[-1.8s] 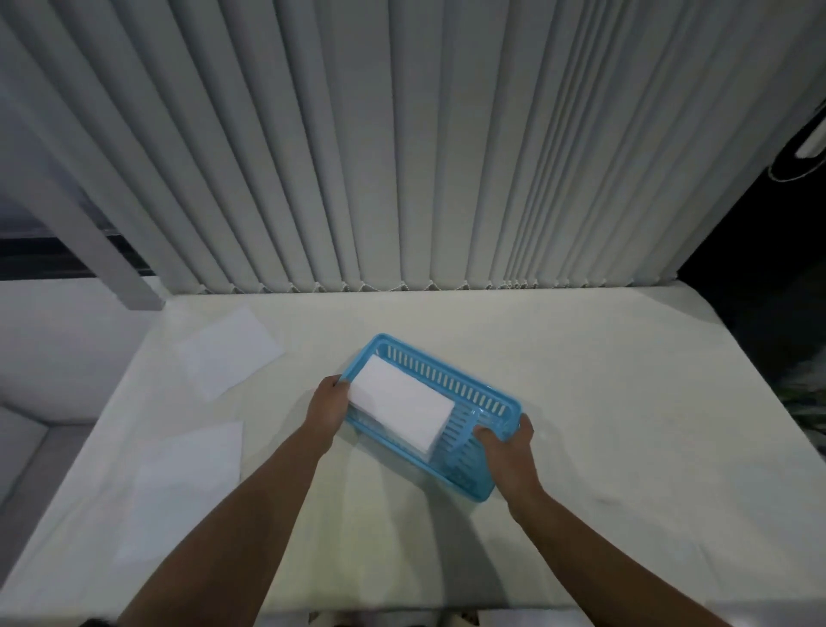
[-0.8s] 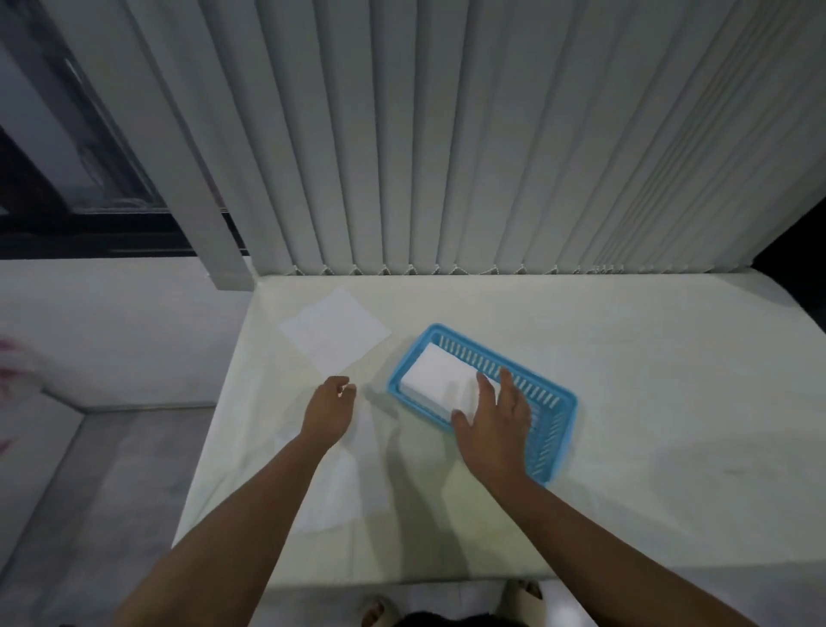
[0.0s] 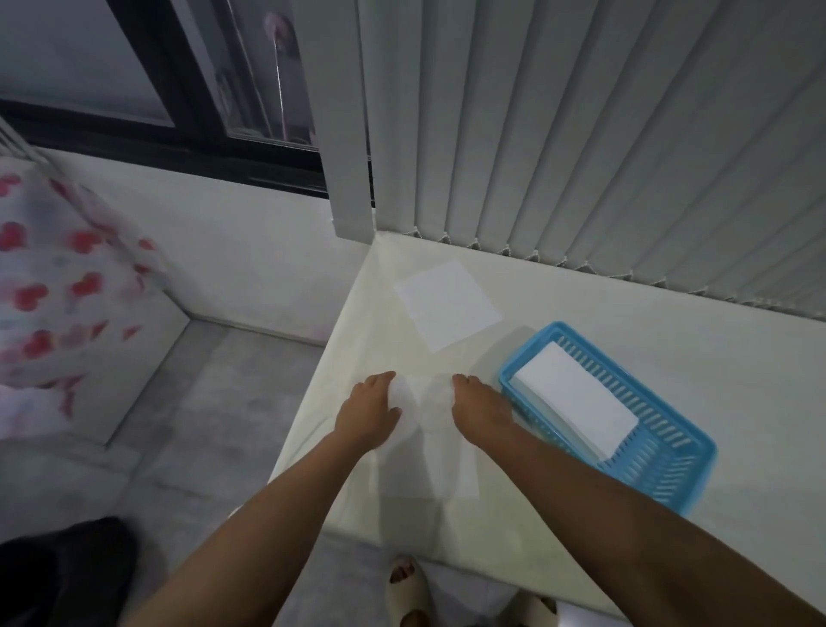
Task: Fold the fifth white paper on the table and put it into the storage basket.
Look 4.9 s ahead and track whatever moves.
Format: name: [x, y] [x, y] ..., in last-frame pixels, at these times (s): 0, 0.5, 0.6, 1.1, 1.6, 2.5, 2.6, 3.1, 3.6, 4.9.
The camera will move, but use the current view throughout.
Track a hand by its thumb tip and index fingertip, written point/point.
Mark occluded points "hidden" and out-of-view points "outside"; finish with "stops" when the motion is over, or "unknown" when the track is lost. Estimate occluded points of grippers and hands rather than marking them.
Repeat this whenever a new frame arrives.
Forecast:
white paper sheet: [427, 437] [426, 456] [426, 461] [428, 469] [441, 464] [479, 384] [498, 380] [585, 365] [581, 398] [579, 394]
left hand: [398, 407]/[390, 371] [392, 417]/[398, 418] [392, 437]/[396, 437] [413, 463]/[413, 443] [421, 446]/[419, 420] [469, 386]/[472, 374] [484, 385]/[488, 373] [529, 336]/[532, 349] [507, 350]/[520, 348] [536, 371]/[543, 342]
right hand: [465, 399]/[458, 386] [463, 420]/[459, 423] [464, 431]/[459, 435] [459, 486]/[455, 464] [464, 479]/[482, 473] [483, 414]/[474, 421] [501, 413]/[500, 414] [613, 413]/[614, 423] [621, 442]/[625, 455] [599, 423]/[626, 399]

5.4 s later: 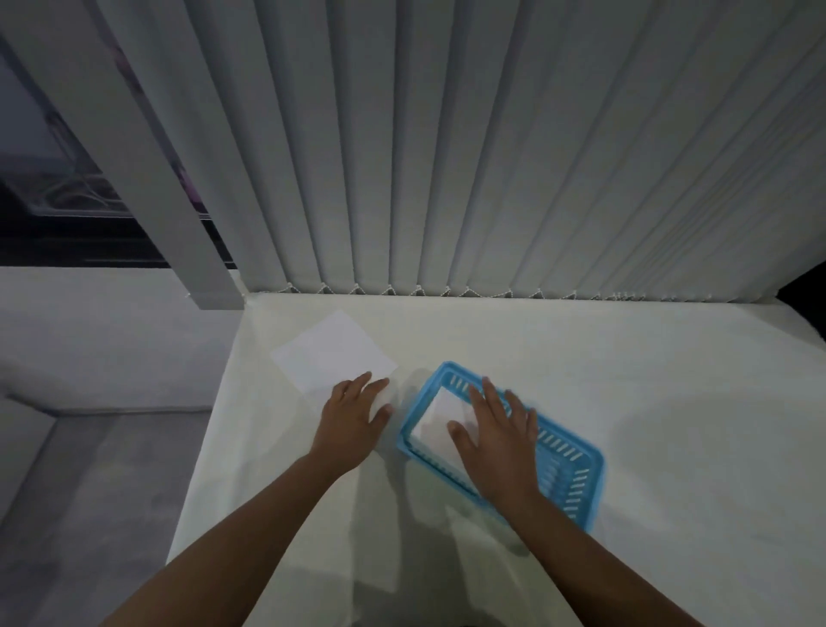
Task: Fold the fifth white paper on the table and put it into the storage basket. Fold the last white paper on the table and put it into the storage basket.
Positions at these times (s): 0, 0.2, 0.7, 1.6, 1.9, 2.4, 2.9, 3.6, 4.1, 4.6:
white paper sheet: [334, 358] [334, 358] [332, 371] [350, 371] [357, 374] [360, 363] [425, 402] [473, 440] [480, 426] [488, 442]
left hand: [390, 403]/[381, 379] [335, 373]/[325, 352] [304, 356]/[287, 336] [339, 386]/[332, 374] [332, 363]/[324, 360] [357, 359]/[352, 348] [402, 389]/[408, 386] [429, 409]/[422, 436] [444, 409]/[451, 414] [422, 413]/[427, 417]
right hand: [454, 422]/[470, 389] [400, 367]/[405, 339] [339, 333]/[337, 312] [380, 359]/[372, 361] [384, 370]/[376, 368] [396, 378]/[392, 393] [461, 424]/[469, 437] [529, 471]/[526, 482] [526, 456]/[514, 491] [534, 467]/[536, 489]

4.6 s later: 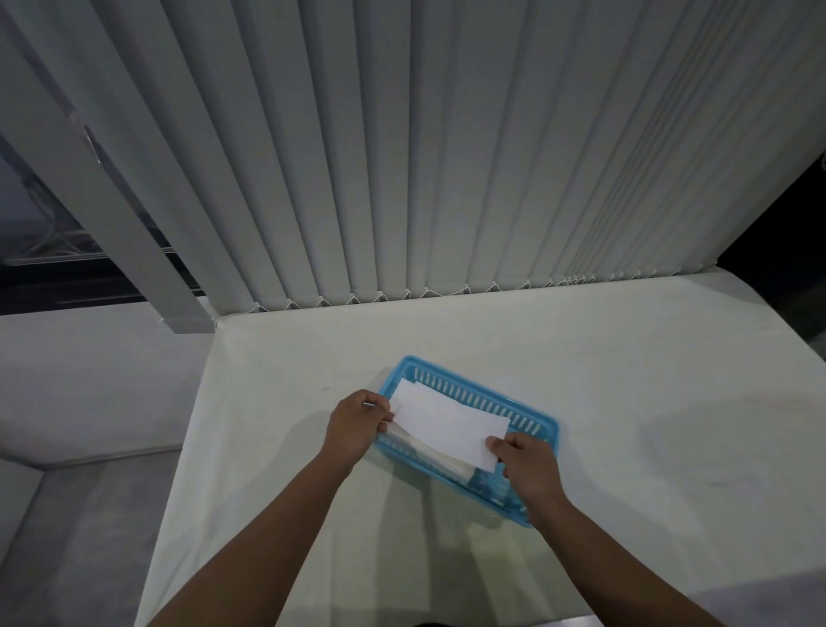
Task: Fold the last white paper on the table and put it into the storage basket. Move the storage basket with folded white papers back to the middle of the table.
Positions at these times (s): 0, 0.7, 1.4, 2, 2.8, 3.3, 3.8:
blue plastic basket: [463, 438] [463, 438] [463, 438] [463, 438] [465, 435] [524, 389] [631, 339]
white paper sheet: [448, 424] [438, 423] [434, 424] [433, 423] [434, 427] [515, 384] [644, 333]
left hand: [381, 402]/[387, 406] [357, 395]/[385, 396] [360, 397]/[388, 399] [416, 412]/[410, 388] [395, 372]/[401, 388] [476, 344]/[471, 348] [616, 312]/[589, 317]
right hand: [490, 439]/[494, 460] [480, 436]/[489, 456] [472, 435]/[489, 458] [445, 441]/[468, 408] [511, 452]/[555, 452] [598, 394]/[607, 397] [719, 315]/[714, 323]

